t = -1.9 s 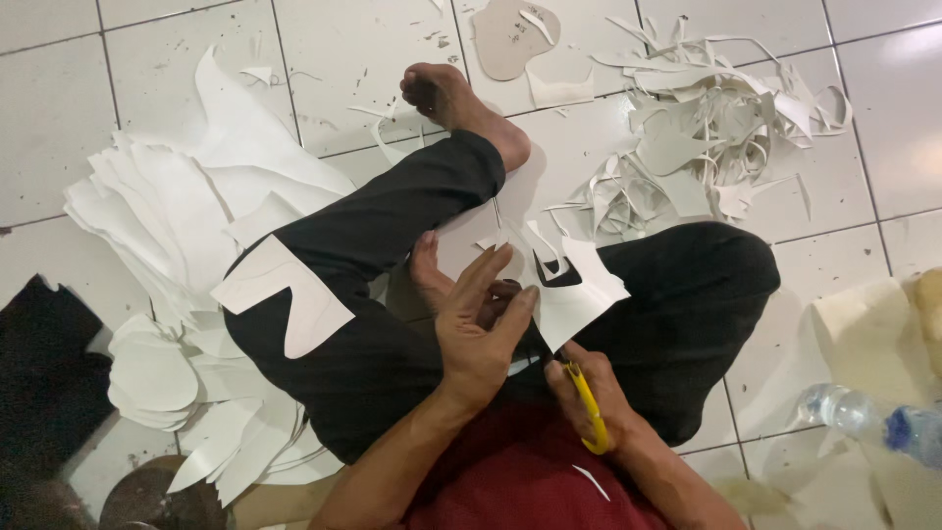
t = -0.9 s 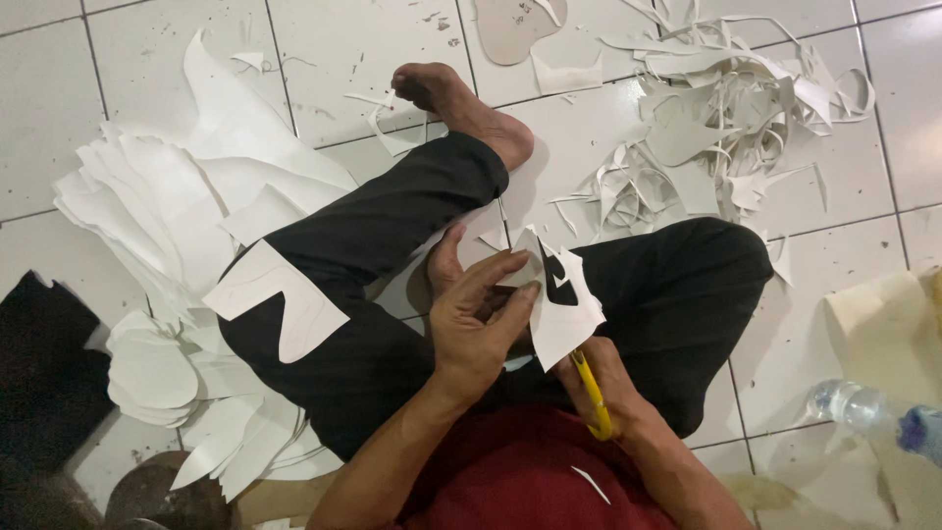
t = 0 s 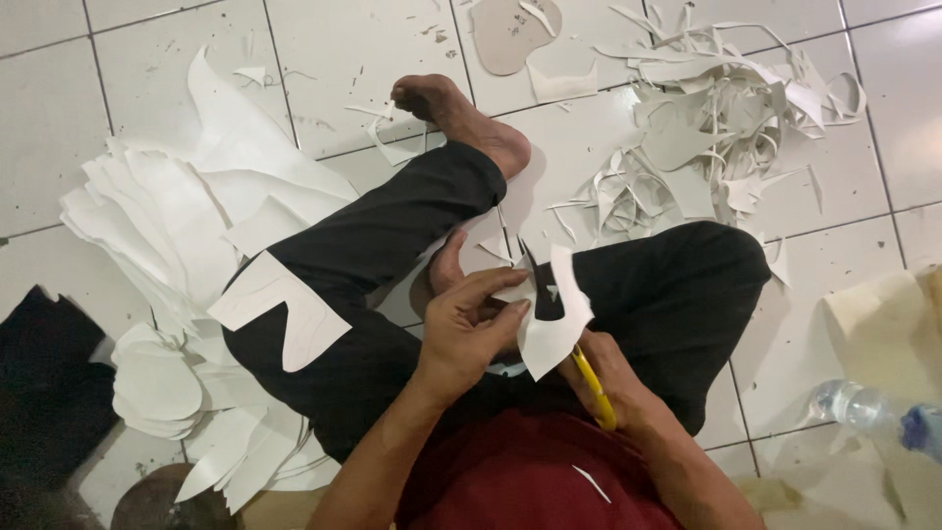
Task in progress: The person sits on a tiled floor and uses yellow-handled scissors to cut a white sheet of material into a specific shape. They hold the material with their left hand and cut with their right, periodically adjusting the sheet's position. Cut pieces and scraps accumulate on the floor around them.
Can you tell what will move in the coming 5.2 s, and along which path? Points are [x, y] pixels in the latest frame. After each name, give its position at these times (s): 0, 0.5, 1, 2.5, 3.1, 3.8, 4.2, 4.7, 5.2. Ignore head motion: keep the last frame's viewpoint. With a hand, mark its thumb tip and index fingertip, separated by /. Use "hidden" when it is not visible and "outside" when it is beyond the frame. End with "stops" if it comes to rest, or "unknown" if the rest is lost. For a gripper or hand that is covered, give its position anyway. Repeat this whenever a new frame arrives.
yellow-handled scissors: [577, 355] [548, 332] [553, 347] [548, 340] [555, 341] [553, 338] [559, 341] [558, 346] [539, 343]
white sheet piece with curved notch: [548, 321] [468, 215] [462, 231] [469, 241] [482, 240] [478, 242] [478, 240] [470, 232] [457, 223]
left hand: [534, 308]/[524, 278] [473, 271]/[456, 266] [499, 273]/[487, 247] [515, 276]/[503, 242] [527, 280]/[509, 244] [523, 279]/[504, 248] [516, 284]/[495, 243] [501, 288]/[485, 245] [499, 267]/[474, 232]
right hand: [549, 354]/[562, 367] [532, 344]/[540, 360] [533, 367]/[525, 334] [538, 350]/[520, 361] [537, 344]/[526, 363] [541, 348]/[522, 336] [544, 348]/[538, 361] [545, 356]/[541, 371] [522, 361]/[514, 360]

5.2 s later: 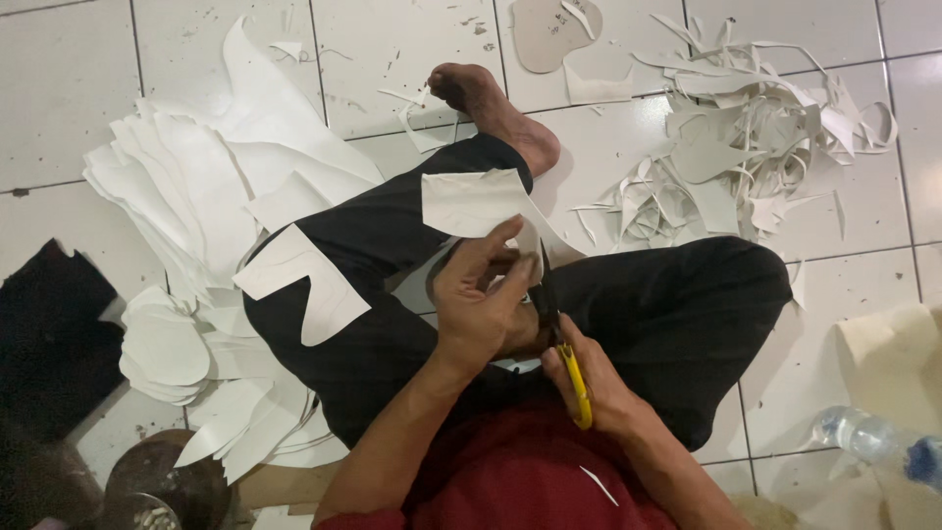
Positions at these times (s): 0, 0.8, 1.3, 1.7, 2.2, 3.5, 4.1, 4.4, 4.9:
yellow-handled scissors: [559, 339] [557, 337] [573, 336] [581, 345] [576, 350] [563, 339] [570, 335] [575, 335] [584, 321]
white sheet piece with curved notch: [493, 211] [496, 215] [517, 222] [518, 227] [508, 239] [528, 280] [519, 297] [521, 302] [534, 294]
left hand: [531, 258]/[510, 221] [525, 256]/[504, 222] [535, 276]/[516, 225] [527, 289]/[518, 231] [501, 272]/[504, 232] [538, 284]/[529, 254] [526, 294]/[535, 267] [527, 293]/[540, 266] [539, 319]/[539, 277]
right hand: [542, 355]/[533, 354] [547, 350]/[538, 354] [555, 342]/[550, 354] [568, 353]/[566, 362] [558, 362]/[567, 376] [550, 348]/[536, 362] [563, 354]/[541, 325] [563, 340]/[551, 346] [583, 335]/[554, 351]

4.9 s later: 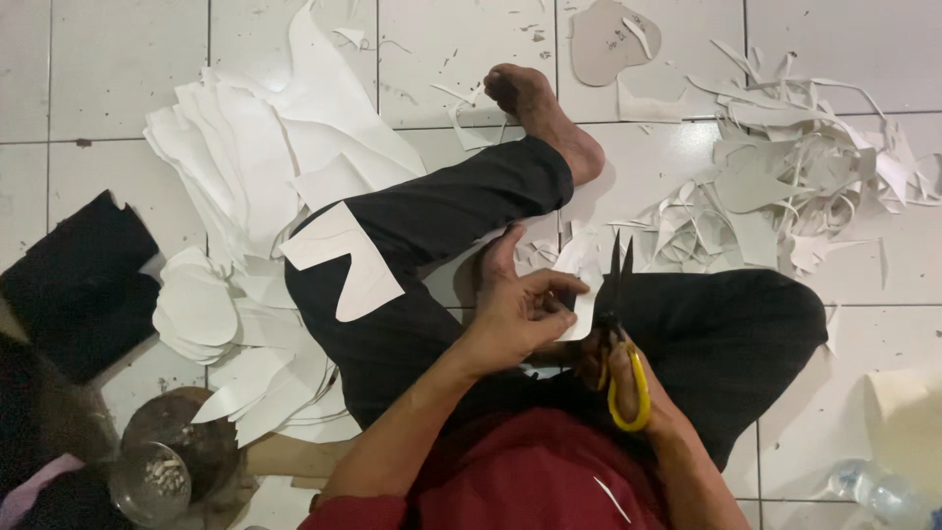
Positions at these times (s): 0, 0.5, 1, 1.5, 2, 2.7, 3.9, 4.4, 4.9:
yellow-handled scissors: [615, 331] [635, 300] [634, 302] [632, 298] [632, 302] [602, 347] [603, 341] [621, 327] [630, 333]
white sheet piece with curved notch: [577, 294] [352, 285] [184, 326] [182, 316] hidden hidden hidden hidden hidden
white sheet piece with V notch: [347, 250] [347, 250] [347, 250] [347, 250] [424, 262] [561, 225] [566, 230] [589, 243] [581, 241]
left hand: [576, 321]/[580, 281] [394, 322]/[372, 294] [204, 333]/[187, 330] [257, 296]/[244, 291] [426, 313]/[431, 292] [585, 264]/[578, 227] [594, 266]/[584, 230] [615, 281]/[605, 240] [605, 287]/[599, 247]
right hand: [614, 344]/[581, 357] [646, 299]/[607, 317] [644, 299]/[603, 319] [644, 299]/[605, 319] [633, 299]/[599, 319] [596, 361]/[570, 352] [591, 343]/[577, 363] [599, 327]/[582, 320] [618, 337]/[604, 355]

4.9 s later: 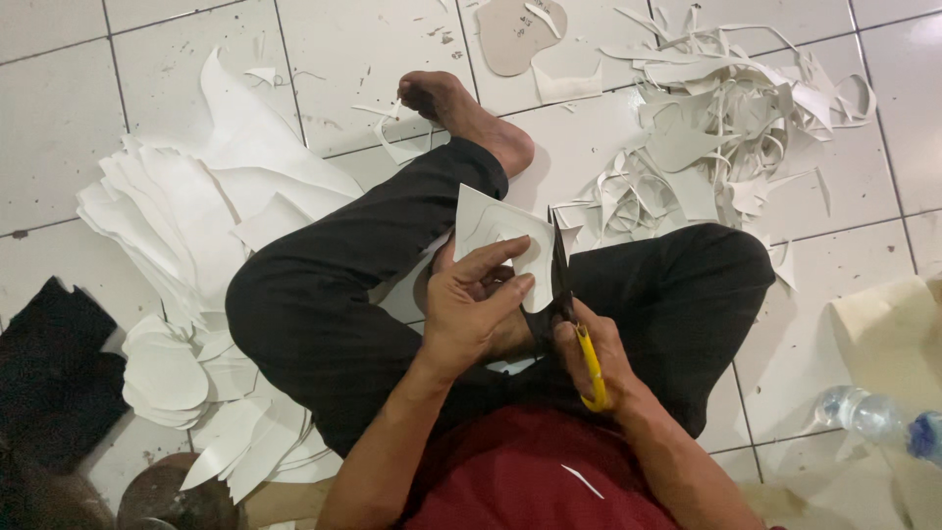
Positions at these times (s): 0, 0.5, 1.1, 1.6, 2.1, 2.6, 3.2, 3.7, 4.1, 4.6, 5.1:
yellow-handled scissors: [573, 318] [581, 319] [580, 290] [550, 331] [547, 333] [555, 328] [562, 329] [568, 339] [561, 344] [556, 336] [561, 335]
white sheet piece with V notch: [505, 238] [487, 230] [530, 253] [488, 218] [482, 231] [500, 249] [506, 255] [495, 265] [493, 263] [514, 281] [518, 286]
left hand: [531, 280]/[519, 241] [498, 278]/[510, 252] [539, 286]/[474, 227] [517, 259]/[501, 225] [507, 266]/[504, 256] [519, 278]/[516, 256] [509, 281]/[496, 237] [492, 297]/[491, 235] [472, 272]/[472, 238] [497, 280]/[487, 237] [506, 274]/[491, 235]
right hand: [560, 325]/[553, 344] [572, 330]/[567, 346] [552, 302]/[552, 321] [543, 346]/[516, 328] [538, 346]/[518, 343] [543, 333]/[513, 326] [551, 338]/[541, 348] [558, 359]/[558, 365] [557, 362]/[555, 373] [545, 348]/[535, 362] [545, 345]/[547, 366]

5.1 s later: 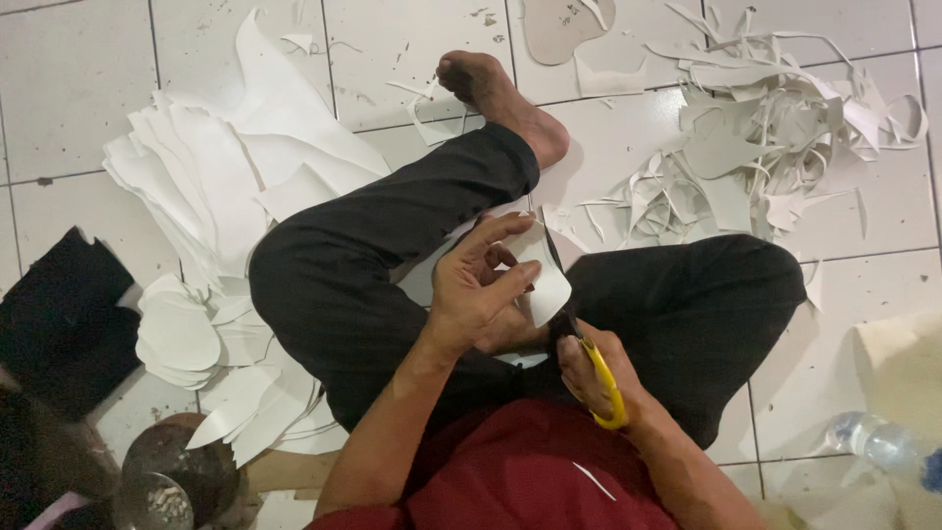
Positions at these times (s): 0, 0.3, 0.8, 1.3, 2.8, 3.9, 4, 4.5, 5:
white sheet piece with V notch: [542, 280] [549, 296] [514, 311] [512, 313] [535, 201] [534, 201] [535, 201] [536, 204] [534, 223]
left hand: [537, 265]/[525, 225] [541, 270]/[532, 244] [518, 300]/[534, 279] [515, 303]/[533, 284] [531, 248]/[519, 205] [535, 251]/[521, 204] [535, 252]/[521, 204] [529, 259]/[518, 208] [523, 258]/[517, 215]
right hand: [560, 341]/[560, 362] [557, 341]/[545, 345] [564, 356]/[558, 353] [559, 354]/[563, 353] [564, 352]/[535, 331] [560, 335]/[545, 337] [555, 332]/[542, 335] [566, 335]/[559, 346] [566, 351]/[566, 361]

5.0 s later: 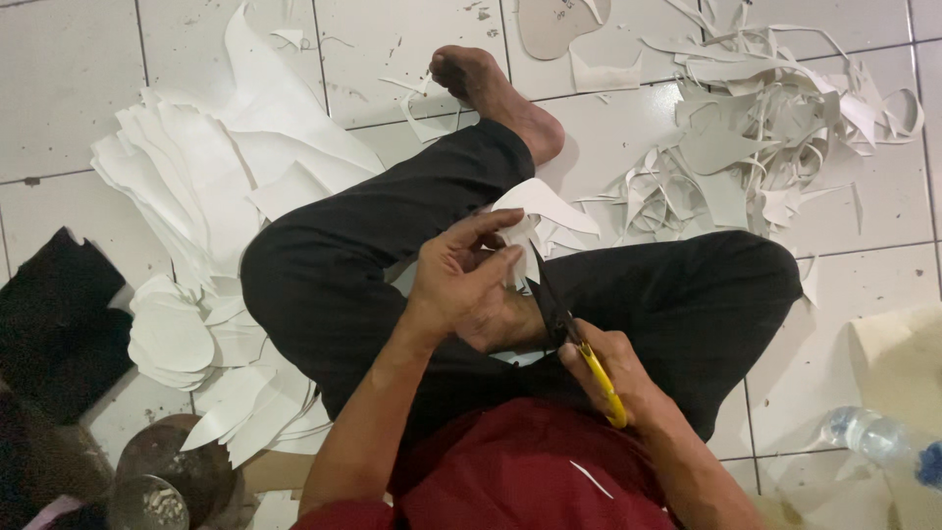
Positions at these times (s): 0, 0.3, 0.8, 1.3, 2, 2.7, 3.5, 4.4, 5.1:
white sheet piece with V notch: [530, 221] [529, 262] [526, 265] [515, 285] [532, 295] [541, 291] [548, 279] [542, 294] [550, 283]
left hand: [519, 257]/[512, 213] [529, 269]/[532, 218] [527, 275]/[530, 218] [511, 264]/[526, 224] [521, 286]/[543, 233] [523, 273]/[544, 223] [528, 274]/[524, 217] [525, 281]/[534, 229] [537, 277]/[525, 223]
right hand: [563, 350]/[563, 360] [558, 349]/[552, 351] [558, 342]/[552, 351] [558, 359]/[558, 375] [562, 351]/[549, 371] [557, 347]/[561, 368] [563, 368]/[551, 384] [559, 347]/[558, 371] [562, 344]/[557, 367]

